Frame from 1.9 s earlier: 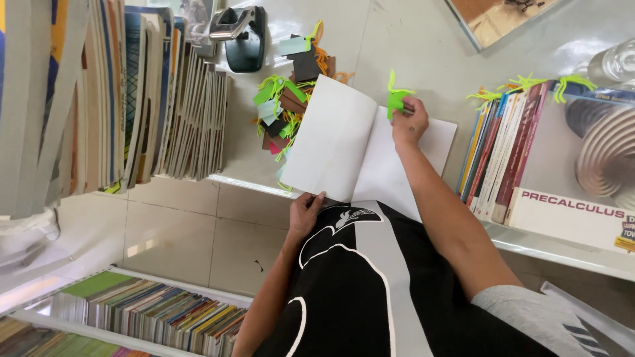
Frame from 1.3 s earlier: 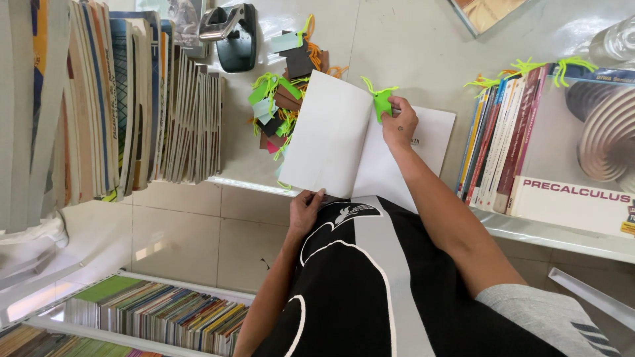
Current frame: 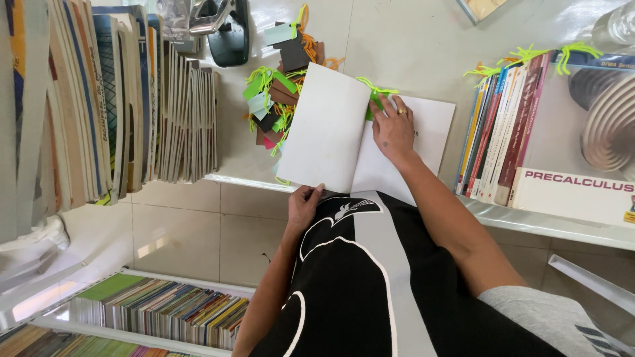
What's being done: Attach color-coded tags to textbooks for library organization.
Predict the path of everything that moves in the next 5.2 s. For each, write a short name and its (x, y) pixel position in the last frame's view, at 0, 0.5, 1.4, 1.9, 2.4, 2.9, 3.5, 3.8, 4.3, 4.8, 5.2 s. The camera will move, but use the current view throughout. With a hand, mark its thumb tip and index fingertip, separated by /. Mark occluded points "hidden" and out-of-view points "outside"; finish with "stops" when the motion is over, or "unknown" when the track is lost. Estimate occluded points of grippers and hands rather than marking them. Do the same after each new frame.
gray Telling the Truth book: (362, 142) (362, 142) (371, 143) (404, 148) (403, 151) (404, 147) (404, 149) (406, 144) (388, 154) (418, 139) (601, 140)
left hand: (321, 186)/(320, 192) (322, 187)/(320, 192) (330, 191)/(328, 193) (376, 205)/(376, 191) (383, 177)/(402, 149) (382, 185)/(400, 151) (384, 185)/(401, 151) (383, 185)/(395, 148) (371, 158)/(361, 139) (398, 157)/(398, 120) (522, 158)/(521, 111)
right hand: (376, 121)/(371, 103) (381, 122)/(374, 106) (387, 125)/(377, 108) (456, 144)/(459, 132) (401, 113)/(402, 100) (378, 93)/(382, 93) (379, 92)/(380, 93) (411, 115)/(421, 98) (412, 163)/(432, 154) (452, 170)/(465, 138) outside

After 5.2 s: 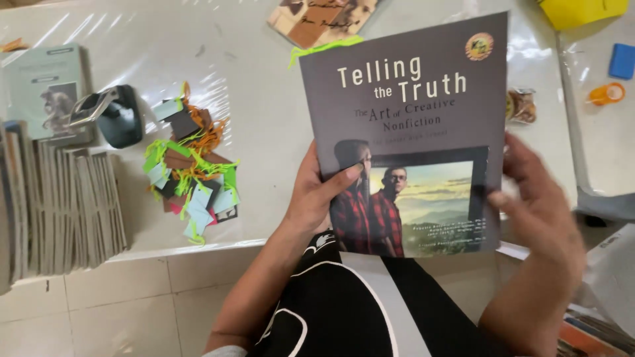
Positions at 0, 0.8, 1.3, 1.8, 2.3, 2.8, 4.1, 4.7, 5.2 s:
gray Telling the Truth book: (407, 141) (437, 142) (430, 146) (431, 141) (440, 138) (438, 136) (335, 175) stops
light blue paper tag with yarn: (198, 215) (198, 215) (198, 215) (198, 215) (198, 215) (198, 215) (198, 215) (202, 221) (205, 226)
left hand: (355, 171)/(346, 135) (397, 166)/(369, 124) (394, 175)/(357, 131) (393, 167)/(363, 131) (390, 182)/(363, 142) (390, 182)/(363, 144) (202, 240)/(204, 235) (196, 238)/(193, 232) (201, 221)/(197, 214)
right hand: (486, 191)/(498, 131) (504, 175)/(484, 157) (475, 176)/(479, 150) (523, 170)/(493, 154) (506, 189)/(490, 164) (488, 183)/(483, 165) (228, 231)/(221, 223) (214, 226)/(204, 223) (205, 209)/(208, 206)

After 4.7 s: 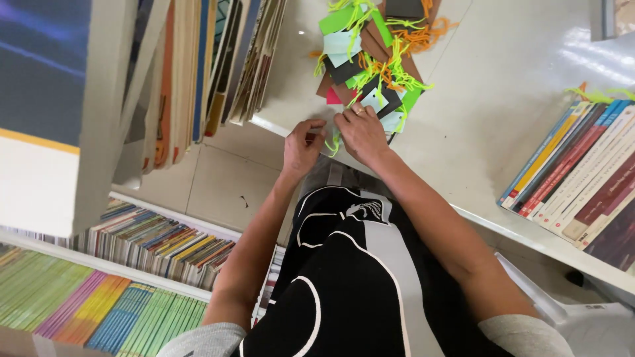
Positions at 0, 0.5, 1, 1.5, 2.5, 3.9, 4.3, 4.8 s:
light blue paper tag with yarn: (362, 127) (364, 136) (383, 157) (391, 152) (385, 151) (386, 114) (363, 84) (201, 83)
left hand: (323, 133)/(322, 124) (359, 127)/(353, 113) (391, 142)/(386, 133) (400, 134)/(397, 130) (387, 113)/(379, 127) (342, 90)/(356, 88) (333, 141)/(321, 121) outside
right hand: (346, 133)/(343, 124) (367, 115)/(369, 113) (403, 105)/(408, 109) (417, 99)/(416, 110) (413, 112)/(419, 121) (396, 141)/(385, 117) (382, 142)/(369, 85) (222, 257)/(218, 82)

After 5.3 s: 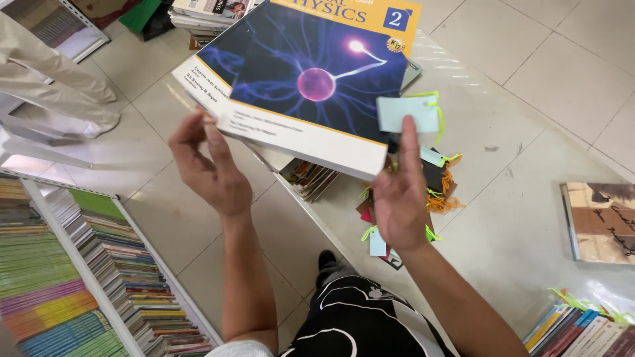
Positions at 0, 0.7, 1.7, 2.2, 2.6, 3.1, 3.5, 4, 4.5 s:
light blue paper tag with yarn: (408, 114) (595, 150) (502, 335) (514, 327) (526, 335) (567, 342) (494, 255) (476, 236) (474, 237)
yellow and blue General Physics 2 book: (319, 79) (434, 137) (472, 286) (460, 284) (463, 285) (471, 286) (449, 262) (441, 255) (441, 255)
left hand: (208, 130)/(199, 115) (352, 238)/(330, 183) (435, 296)/(442, 269) (428, 328)/(469, 307) (428, 323)/(468, 300) (424, 295)/(424, 285) (407, 277)/(399, 272) (399, 268)/(390, 266) (399, 267)/(387, 268)
right hand: (378, 176)/(405, 119) (509, 215)/(591, 154) (472, 344)/(504, 334) (495, 338)/(517, 327) (506, 345)/(528, 335) (545, 352)/(564, 344) (484, 261)/(493, 252) (469, 243)/(474, 235) (468, 243)/(473, 237)

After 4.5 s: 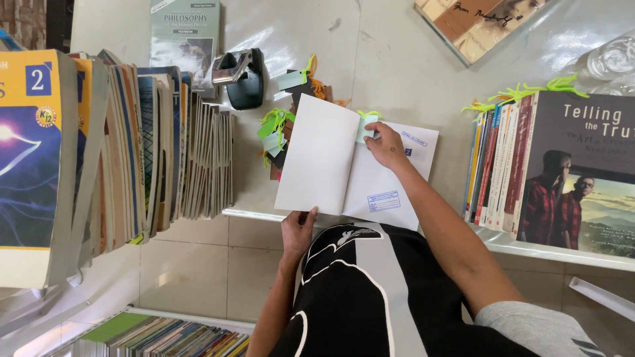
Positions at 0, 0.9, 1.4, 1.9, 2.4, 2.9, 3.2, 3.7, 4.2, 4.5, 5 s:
yellow and blue General Physics 2 book: (353, 166) (353, 167) (352, 167) (352, 168) (352, 169) (387, 174) stops
left hand: (315, 209)/(311, 214) (315, 210)/(311, 215) (316, 211)/(310, 216) (316, 211)/(310, 216) (315, 212)/(309, 216) (344, 224)/(340, 216) (369, 224)/(374, 207) (373, 129)/(375, 119) (371, 119)/(371, 118) stops
right hand: (366, 139)/(367, 129) (363, 151)/(361, 127) (362, 151)/(362, 128) (360, 153)/(362, 121) (361, 153)/(361, 123) (382, 159)/(388, 133) (450, 159)/(461, 142) (397, 185)/(413, 160) (395, 189)/(412, 161) stops

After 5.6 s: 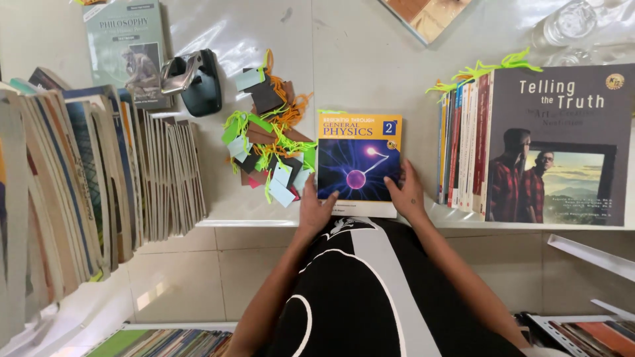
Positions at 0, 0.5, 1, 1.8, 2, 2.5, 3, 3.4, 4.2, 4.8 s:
yellow and blue General Physics 2 book: (358, 165) (359, 169) (366, 186) (349, 187) (393, 175) (528, 146) (532, 145) (541, 148) (544, 151) (539, 154)
left hand: (338, 194)/(314, 172) (335, 200)/(315, 179) (342, 218)/(331, 204) (331, 252)/(312, 223) (364, 252)/(340, 217) (479, 217)/(459, 159) (473, 224)/(455, 164) (483, 226)/(458, 158) (480, 187)/(453, 124) (492, 173)/(461, 117)
right hand: (387, 179)/(407, 159) (383, 186)/(396, 170) (391, 201)/(398, 197) (392, 212)/(403, 183) (441, 214)/(478, 160) (578, 171)/(609, 138) (571, 174)/(595, 136) outside/(608, 157) outside/(616, 121) outside/(618, 115)

